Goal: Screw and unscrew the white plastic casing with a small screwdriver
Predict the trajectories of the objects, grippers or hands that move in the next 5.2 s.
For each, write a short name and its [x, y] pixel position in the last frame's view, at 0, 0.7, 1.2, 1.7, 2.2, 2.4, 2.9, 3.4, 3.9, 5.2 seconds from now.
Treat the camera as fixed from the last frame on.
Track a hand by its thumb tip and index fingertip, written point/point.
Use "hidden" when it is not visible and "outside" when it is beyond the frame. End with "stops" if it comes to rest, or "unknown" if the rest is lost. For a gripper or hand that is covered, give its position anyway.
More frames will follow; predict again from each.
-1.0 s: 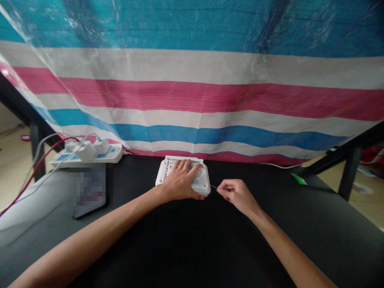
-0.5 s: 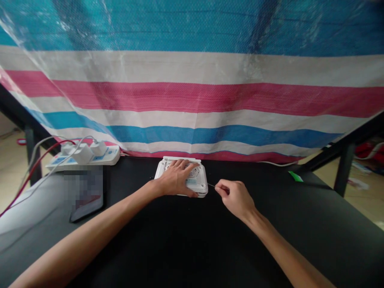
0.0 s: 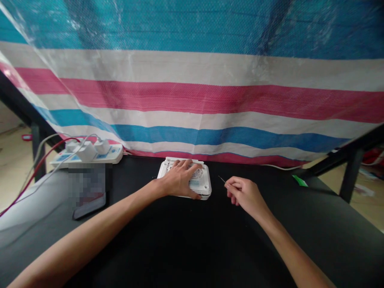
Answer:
small screwdriver: [228, 184] [224, 200] [221, 199] stops
white plastic casing cover: [185, 179] [187, 180] [184, 172] [186, 167] [188, 162] stops
left hand: [200, 201]/[202, 169] [197, 200]/[205, 170] [196, 192]/[202, 161] [178, 174]/[185, 162] [179, 155]/[184, 151] [179, 154]/[184, 149] [176, 153]/[188, 146] [193, 169]/[193, 147] [189, 166]/[191, 148] [190, 165]/[192, 148]
right hand: [224, 185]/[225, 190] [220, 180]/[219, 179] [213, 171]/[206, 163] [208, 167]/[204, 164] [208, 163]/[214, 170] [216, 159]/[211, 156] [199, 155]/[197, 153] stops

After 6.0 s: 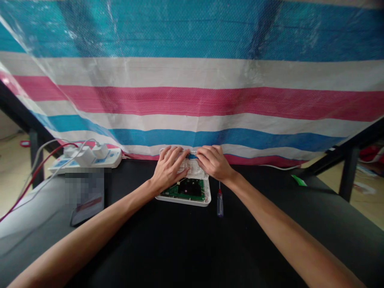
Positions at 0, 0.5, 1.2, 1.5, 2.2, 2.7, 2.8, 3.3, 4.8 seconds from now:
white plastic casing cover: [188, 162] [188, 162] [188, 163] [188, 162] [183, 156] [180, 148] [180, 148] [180, 151] [184, 155]
blue fiber connector with thin cable: [194, 157] [194, 157] [194, 156] [196, 155] [192, 174] [190, 179] [188, 181] [193, 199] [193, 199]
left hand: [188, 167]/[189, 151] [188, 167]/[189, 151] [188, 167]/[189, 150] [187, 166]/[188, 149] [184, 161]/[181, 143] [179, 152]/[174, 134] [179, 153]/[174, 134] [180, 156]/[177, 137] [184, 188]/[187, 171]
right hand: [197, 159]/[193, 157] [198, 158]/[193, 157] [199, 157]/[196, 157] [200, 159]/[197, 159] [195, 177]/[191, 176] [191, 180]/[189, 179] [190, 181]/[189, 180] [205, 161]/[206, 152] [203, 156]/[205, 161]

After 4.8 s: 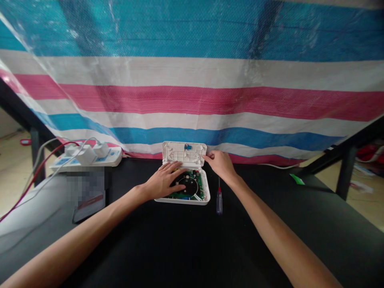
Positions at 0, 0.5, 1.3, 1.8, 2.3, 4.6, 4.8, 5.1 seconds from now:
blue fiber connector with thin cable: [193, 198] [188, 198] [187, 183] [187, 183] [186, 180] [182, 181] stops
left hand: [185, 187]/[188, 170] [178, 178]/[182, 174] [181, 180]/[179, 179] [180, 178]/[180, 180] [180, 178]/[180, 180] [176, 204]/[181, 171] stops
right hand: [203, 155]/[206, 160] [195, 195]/[191, 195] [197, 185]/[195, 188] [196, 182]/[194, 186] [195, 182]/[193, 185] unknown

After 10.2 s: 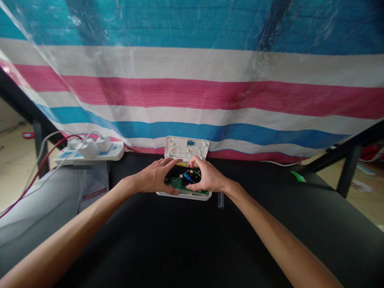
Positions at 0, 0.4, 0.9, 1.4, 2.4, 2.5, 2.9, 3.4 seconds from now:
green circuit board: [184, 179] [184, 176] [184, 168] [198, 158] [182, 179] [183, 179] [185, 181] [186, 182]
left hand: [177, 195]/[182, 160] [175, 190]/[183, 153] [177, 162]/[177, 142] [170, 192]/[175, 164] [172, 192]/[179, 161] [172, 193]/[179, 162] [174, 194]/[179, 165] [175, 197]/[179, 167]
right hand: [187, 188]/[190, 169] [190, 193]/[184, 157] [192, 190]/[186, 153] [207, 183]/[196, 149] [188, 193]/[178, 167] [189, 192]/[179, 166] [201, 173]/[192, 165] [201, 170]/[191, 161]

